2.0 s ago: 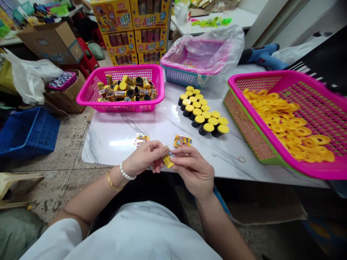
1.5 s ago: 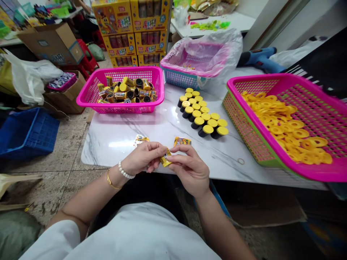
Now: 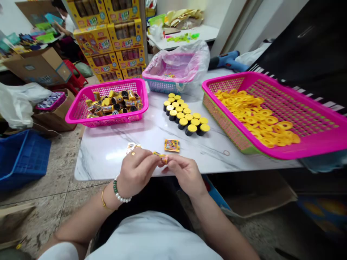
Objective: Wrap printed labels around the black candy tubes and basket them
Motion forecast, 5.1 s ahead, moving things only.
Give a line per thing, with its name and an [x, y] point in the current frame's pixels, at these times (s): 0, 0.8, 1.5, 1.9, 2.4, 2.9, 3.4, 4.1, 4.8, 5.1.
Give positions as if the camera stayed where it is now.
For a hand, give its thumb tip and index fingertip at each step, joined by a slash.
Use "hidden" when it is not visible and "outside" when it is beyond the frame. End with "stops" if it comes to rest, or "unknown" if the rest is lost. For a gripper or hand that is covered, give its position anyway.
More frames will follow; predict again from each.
yellow printed label sleeve: [160, 158] [168, 160] [163, 158] [159, 158] [151, 154] [149, 148] [142, 122] [144, 123] [141, 120] [140, 121]
black candy tube with yellow cap: [191, 130] [191, 130] [191, 130] [191, 130] [191, 130] [190, 132] [165, 129] [152, 132] [156, 113] [150, 119]
left hand: [157, 161]/[159, 158] [163, 161]/[163, 162] [162, 161]/[161, 159] [156, 160]/[156, 160] [147, 152]/[148, 158] [146, 143]/[144, 149] [141, 116]/[139, 126] [137, 118]/[137, 123] stops
right hand: [166, 159]/[161, 163] [172, 154]/[168, 164] [167, 159]/[164, 164] [165, 157]/[165, 163] [186, 131]/[194, 128] [187, 131]/[191, 125] [159, 120]/[158, 127] [147, 123]/[149, 131] [157, 116]/[155, 106] [151, 122]/[154, 115]

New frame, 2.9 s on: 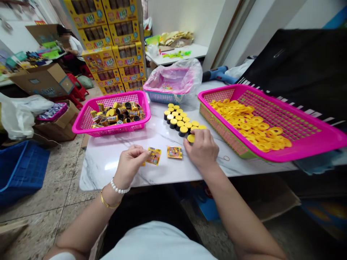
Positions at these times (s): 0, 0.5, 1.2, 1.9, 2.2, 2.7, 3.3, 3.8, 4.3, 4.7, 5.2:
yellow printed label sleeve: [153, 156] [146, 131] [148, 132] [145, 129] [145, 130] [145, 131] [147, 130] [144, 135] [145, 134] [143, 135] [146, 138]
black candy tube with yellow cap: [191, 139] [161, 136] [147, 137] [153, 119] [148, 124] [145, 125] [146, 126] [139, 131] [140, 130] [139, 132] [138, 136]
left hand: [151, 151]/[149, 156] [145, 126]/[143, 135] [142, 128]/[142, 132] [143, 127]/[142, 134] [142, 128]/[141, 132] [142, 128]/[142, 133] [143, 126]/[144, 126] [150, 137]/[148, 133] [151, 139]/[150, 132] [147, 133]/[148, 131] [145, 129]/[146, 139]
right hand: [188, 139]/[191, 133] [162, 129]/[161, 136] [150, 132]/[152, 139] [160, 125]/[157, 117] [155, 131]/[157, 124] [155, 133]/[152, 128] [153, 138]/[157, 128] [149, 139]/[151, 131] [148, 139]/[153, 135] [147, 140]/[153, 132] [150, 139]/[148, 133]

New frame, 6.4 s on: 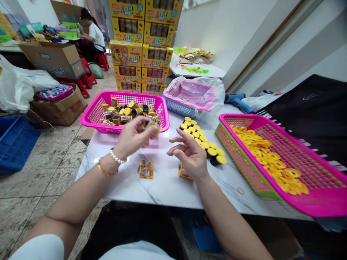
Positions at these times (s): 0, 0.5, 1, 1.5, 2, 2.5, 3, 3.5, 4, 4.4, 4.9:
yellow printed label sleeve: hidden [147, 169] [172, 146] [174, 142] [170, 146] [166, 143] [162, 145] [162, 144] [162, 140] [163, 141] [172, 141]
black candy tube with yellow cap: hidden hidden hidden hidden hidden hidden hidden hidden [182, 138] [173, 141] [176, 141]
left hand: [158, 125]/[152, 124] [145, 170]/[144, 171] [171, 146]/[169, 147] [163, 138]/[162, 144] [167, 142]/[167, 146] [168, 147]/[165, 144] [165, 142]/[159, 146] [163, 140]/[157, 143] [160, 137]/[157, 139] [162, 138]/[157, 140] [163, 138]/[159, 134]
right hand: [172, 150]/[175, 130] [172, 144]/[168, 143] [175, 141]/[171, 149] [177, 137]/[173, 148] [170, 143]/[168, 151] [167, 144]/[166, 150] [191, 143]/[203, 144] [193, 144]/[201, 146] [187, 140]/[183, 133] [176, 140]/[176, 139] [177, 148]/[181, 138]

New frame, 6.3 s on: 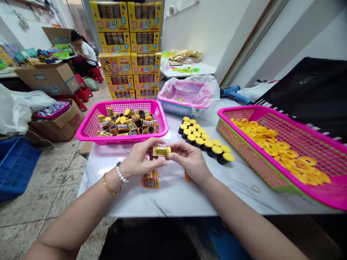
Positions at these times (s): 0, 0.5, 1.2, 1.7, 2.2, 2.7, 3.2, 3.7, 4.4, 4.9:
yellow printed label sleeve: hidden hidden hidden [151, 178] [152, 164] [158, 158] [171, 145] [159, 146] [167, 158] [167, 155]
black candy tube with yellow cap: [226, 158] [226, 158] [226, 158] [226, 158] [226, 158] [226, 158] [226, 158] [226, 158] [227, 158] [203, 157]
left hand: [168, 160]/[166, 147] [167, 153]/[165, 160] [165, 148]/[167, 160] [152, 178]/[149, 175] [151, 162]/[152, 160] [156, 159]/[163, 149] [161, 145]/[160, 152] [160, 147]/[157, 147] [168, 155]/[160, 159] [165, 151]/[161, 154]
right hand: [168, 156]/[168, 148] [172, 157]/[172, 155] [165, 164]/[163, 153] [154, 127]/[153, 113] [164, 148]/[163, 150] [157, 156]/[159, 157] [175, 137]/[173, 149] [161, 149]/[165, 158] [225, 159]/[232, 158] [207, 161]/[206, 154]

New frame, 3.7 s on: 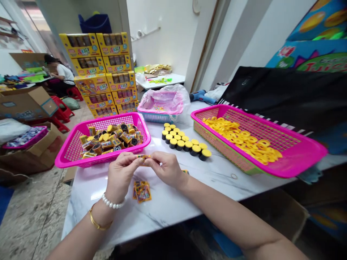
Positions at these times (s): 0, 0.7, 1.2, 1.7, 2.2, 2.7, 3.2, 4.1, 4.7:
yellow printed label sleeve: [143, 157] [152, 167] [152, 164] [149, 164] [149, 166] [150, 166] [149, 166] stops
black candy tube with yellow cap: [205, 155] [205, 155] [182, 160] [161, 165] [161, 168] [161, 165] [160, 165] [162, 166] [157, 167]
left hand: [143, 158]/[141, 159] [153, 164]/[147, 170] [150, 161]/[147, 164] [149, 158]/[145, 163] [149, 162]/[146, 165] [150, 163]/[147, 167] [147, 163]/[145, 166] [148, 161]/[146, 163] [147, 158]/[145, 162]
right hand: [145, 160]/[151, 168] [204, 156]/[210, 154] [185, 163]/[185, 156] [161, 169]/[165, 162] [159, 168]/[166, 164] [162, 161]/[167, 161] [163, 160]/[166, 163] [164, 163]/[169, 163] [159, 163]/[165, 163]

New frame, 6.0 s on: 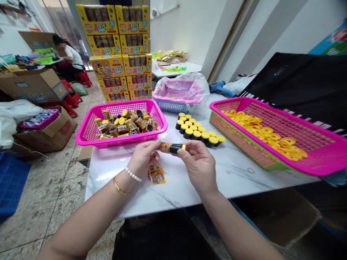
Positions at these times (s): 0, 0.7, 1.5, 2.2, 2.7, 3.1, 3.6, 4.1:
yellow printed label sleeve: [165, 147] [150, 142] [155, 143] [158, 144] [158, 142] [160, 145] stops
black candy tube with yellow cap: [177, 149] [161, 139] [158, 143] [160, 143] [160, 142] [162, 145] [162, 146] [163, 147]
left hand: [164, 140]/[161, 146] [162, 147]/[155, 142] [167, 150]/[161, 142] [168, 145]/[162, 140] [166, 143]/[160, 140] [165, 146]/[162, 141] [164, 142]/[162, 150] [165, 142]/[165, 151]
right hand: [179, 148]/[184, 145] [166, 140]/[162, 132] [163, 148]/[163, 142] [166, 147]/[163, 139] [168, 145]/[165, 140] [167, 142]/[163, 140] [167, 151]/[166, 144] [166, 153]/[164, 144]

